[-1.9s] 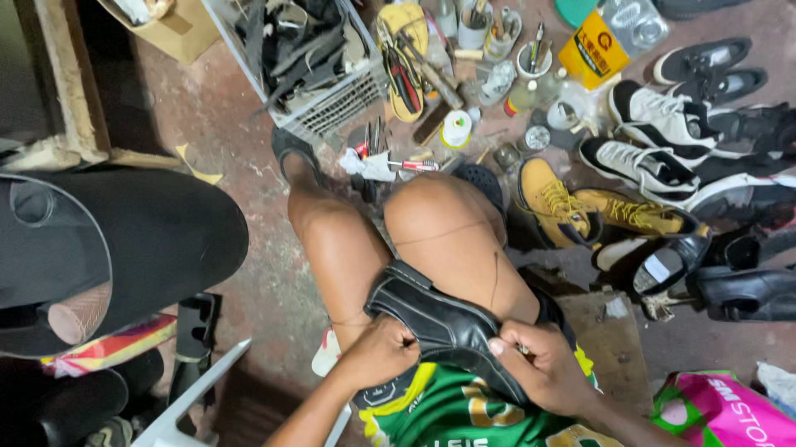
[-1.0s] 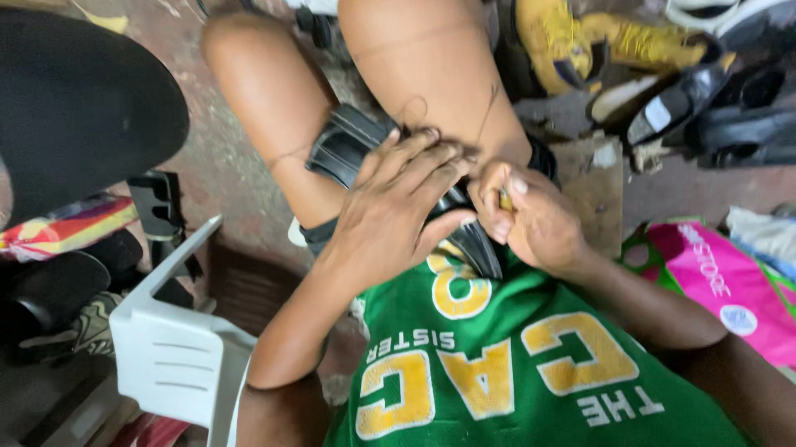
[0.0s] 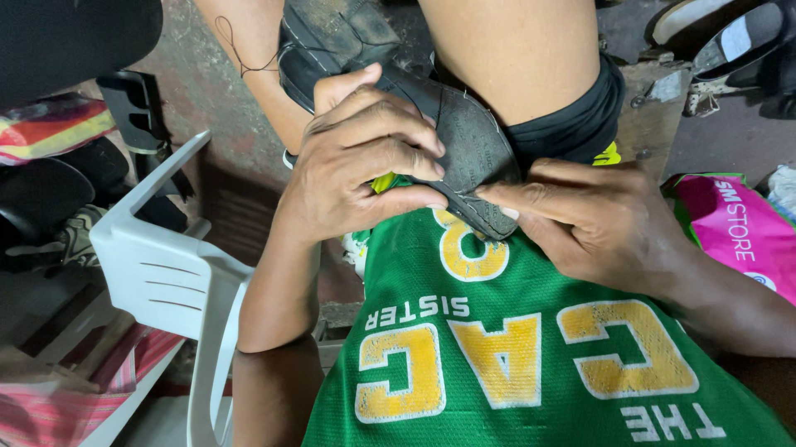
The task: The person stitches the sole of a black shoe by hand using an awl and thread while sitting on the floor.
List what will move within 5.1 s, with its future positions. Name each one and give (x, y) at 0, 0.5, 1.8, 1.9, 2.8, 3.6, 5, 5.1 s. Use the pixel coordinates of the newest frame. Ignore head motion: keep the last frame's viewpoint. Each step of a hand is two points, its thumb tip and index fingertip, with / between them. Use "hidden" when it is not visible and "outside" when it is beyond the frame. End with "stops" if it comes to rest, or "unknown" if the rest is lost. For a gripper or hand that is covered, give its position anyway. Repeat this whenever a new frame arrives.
black leather shoe: (417, 112) (413, 89) (375, 51) (412, 76) (401, 88) (401, 78) (483, 89) (485, 92)
wooden-handled stitching awl: (485, 195) (486, 182) (488, 171) (501, 169) (495, 154) hidden hidden hidden
black stitching thread: (233, 50) (233, 50) (233, 50) (233, 50) (233, 50) (233, 50) (224, 98) (278, 91)
left hand: (443, 208)/(431, 174) (455, 203)/(446, 155) (455, 189)/(448, 122) (435, 181)/(383, 111) (458, 164)/(447, 124) (454, 146)/(452, 105) (334, 116)/(296, 46) (266, 117)/(263, 112)
right hand: (516, 211)/(488, 188) (543, 202)/(503, 174) (560, 198)/(503, 166) (568, 199)/(514, 160) (570, 188)/(508, 152) (532, 166)/(514, 148) (599, 120)/(587, 110) (595, 123)/(586, 111)

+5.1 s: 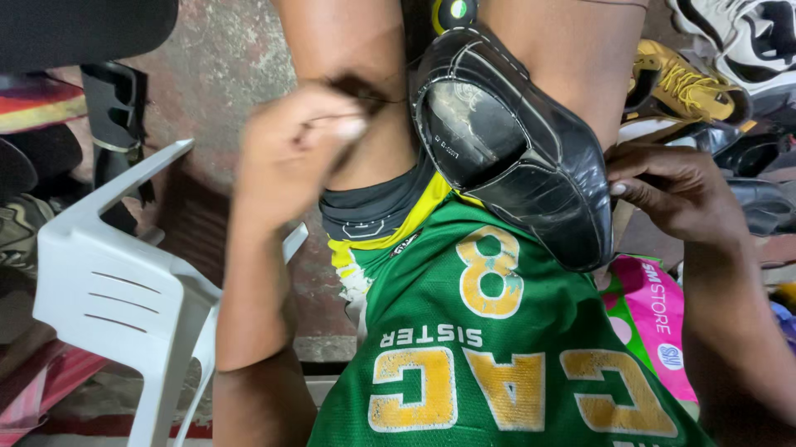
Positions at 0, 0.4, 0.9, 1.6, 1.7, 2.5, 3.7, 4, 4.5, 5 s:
black leather shoe: (522, 147) (514, 148) (521, 137) (477, 150) (478, 148) (457, 158) (450, 158) (458, 157) (451, 165) (484, 158)
wooden-handled stitching awl: hidden hidden hidden (575, 191) (573, 190) (563, 188) hidden hidden (573, 191) (661, 191)
black stitching thread: (386, 102) (349, 101) (357, 79) (344, 87) (346, 86) (341, 102) (331, 96) (341, 90) (367, 83) (578, 191)
left hand: (357, 122)/(351, 118) outside/(19, 117) (433, 219)/(398, 120) (417, 136)/(412, 153) (429, 145)/(419, 155) (443, 182)/(460, 165) (418, 175)/(456, 149) (434, 175)/(459, 160) (429, 180)/(451, 157) (426, 147)/(427, 145)
right hand: (613, 189)/(606, 178) (603, 186)/(591, 176) (614, 189)/(602, 177) (599, 202)/(584, 188) (594, 200)/(577, 185) (597, 252)/(573, 188) (582, 238)/(566, 191) (589, 218)/(580, 183) (578, 208)/(571, 205) (618, 199)/(666, 202)

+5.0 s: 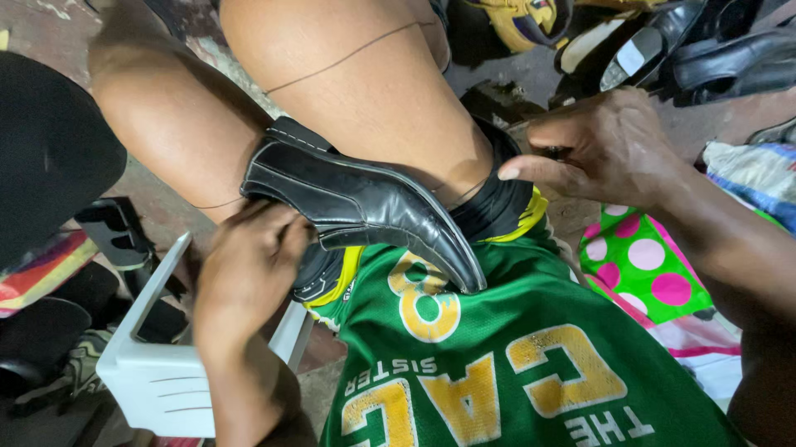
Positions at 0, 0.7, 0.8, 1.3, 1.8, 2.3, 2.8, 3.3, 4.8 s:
black leather shoe: (367, 201) (339, 184) (333, 182) (333, 178) (337, 184) (346, 185) (344, 187) (365, 195) (360, 200)
wooden-handled stitching awl: (553, 153) (526, 205) (525, 204) (538, 199) (549, 184) (500, 166) (512, 189) (525, 215) (542, 154)
black stitching thread: (466, 192) (470, 217) (469, 219) (478, 205) (511, 211) (444, 172) (460, 201) (414, 129) (464, 158)
left hand: (304, 222)/(309, 216) (439, 189)/(431, 182) (431, 191)/(430, 169) (444, 191)/(444, 182) (441, 240)/(476, 149) (490, 284)/(419, 102) (493, 285)/(436, 100) (309, 250)/(290, 241) (316, 214)/(329, 209)
right hand: (514, 180)/(567, 159) (499, 258)/(483, 232) (491, 238)/(486, 225) (518, 232)/(548, 218) (537, 207)/(537, 224) (482, 156)/(494, 153) (553, 216)/(548, 152) (515, 233)/(495, 170) (515, 178)/(522, 203)

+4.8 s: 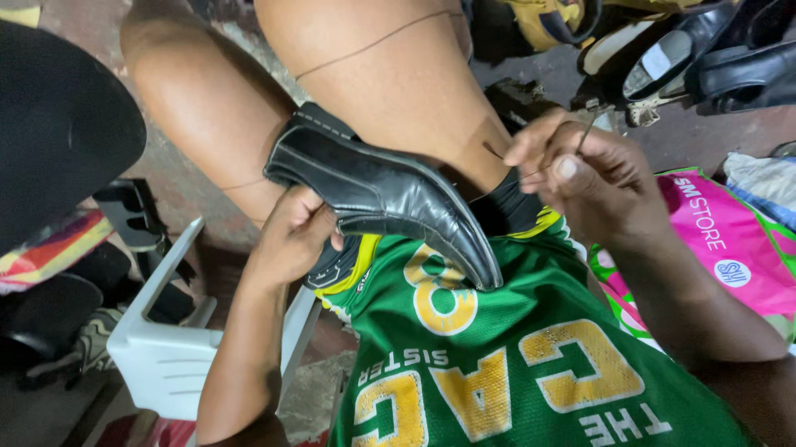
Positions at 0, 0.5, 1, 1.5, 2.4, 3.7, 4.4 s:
black leather shoe: (386, 189) (372, 188) (414, 211) stops
wooden-handled stitching awl: (577, 149) (477, 242) (604, 116) (619, 208) (550, 207) (523, 167) (524, 170)
black stitching thread: (491, 151) (273, 201) (489, 119) (295, 216) stops
left hand: (340, 201)/(353, 196) (359, 223)/(375, 209) (311, 225)/(292, 193) (565, 244)/(571, 209) (517, 237)/(542, 202) (521, 198)/(505, 187) (488, 127)/(504, 158)
right hand: (550, 171)/(552, 198) (437, 239)/(466, 246) (627, 74)/(579, 97) (660, 195)/(581, 199) (546, 237)/(522, 208) (523, 171)/(513, 174) (512, 180)/(517, 180)

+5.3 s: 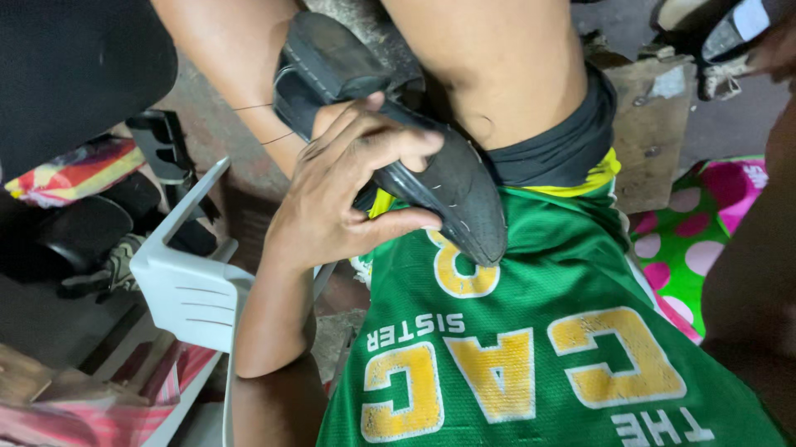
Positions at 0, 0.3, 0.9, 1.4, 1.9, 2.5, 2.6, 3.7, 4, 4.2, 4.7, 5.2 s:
black leather shoe: (404, 139) (399, 130) (382, 129) (383, 124) (390, 116) (374, 112) (370, 113) (368, 107) (361, 111) (364, 111) (371, 114) (376, 113)
wooden-handled stitching awl: (494, 168) (479, 179) (485, 196) (460, 201) (464, 188) (460, 169) (463, 164) (472, 167) hidden hidden hidden hidden
left hand: (439, 220)/(426, 142) (433, 236)/(407, 159) (428, 235)/(410, 192) (430, 227)/(408, 184) (441, 214)/(427, 166) (448, 195)/(447, 142) (445, 194)/(433, 130) (449, 177)/(430, 152) (430, 179)/(427, 150) (415, 181)/(419, 154) (407, 189)/(421, 147) (402, 184)/(418, 135)
right hand: (570, 158)/(562, 153) (490, 202)/(484, 179) (502, 202)/(477, 186) (499, 210)/(455, 192) (519, 203)/(477, 180) (519, 181)/(473, 158) (521, 179)/(472, 158) (543, 190)/(485, 159) (521, 174)/(491, 158) (534, 171)/(494, 155) (540, 155)/(502, 141) (557, 167)/(513, 148)

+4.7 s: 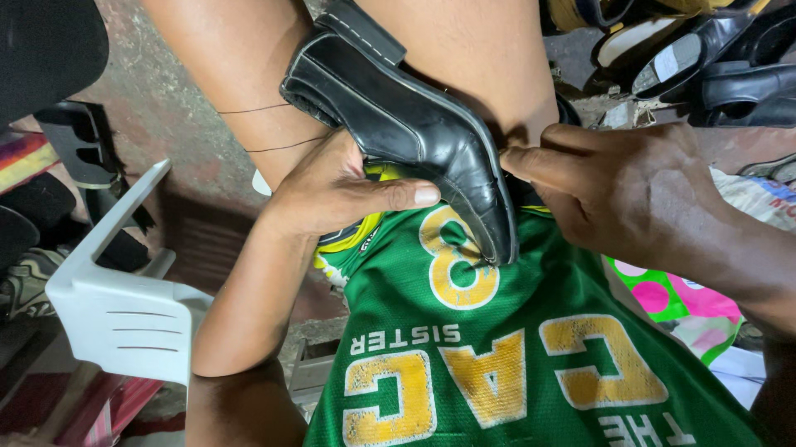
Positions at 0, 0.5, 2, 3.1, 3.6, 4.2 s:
black leather shoe: (408, 124) (409, 124) (465, 117) (425, 141) (410, 148) (419, 144)
black stitching thread: (282, 147) (282, 147) (279, 108) outside (257, 134) (252, 124)
left hand: (432, 201)/(447, 160) (425, 195)/(439, 148) (191, 161)/(190, 158) (370, 160)/(369, 175) (387, 171)/(411, 142) (406, 179)/(419, 141)
right hand: (552, 174)/(517, 158) (568, 185)/(528, 166) (586, 152)/(561, 141) (557, 173)/(539, 156) (556, 187)/(522, 154) (555, 185)/(536, 155)

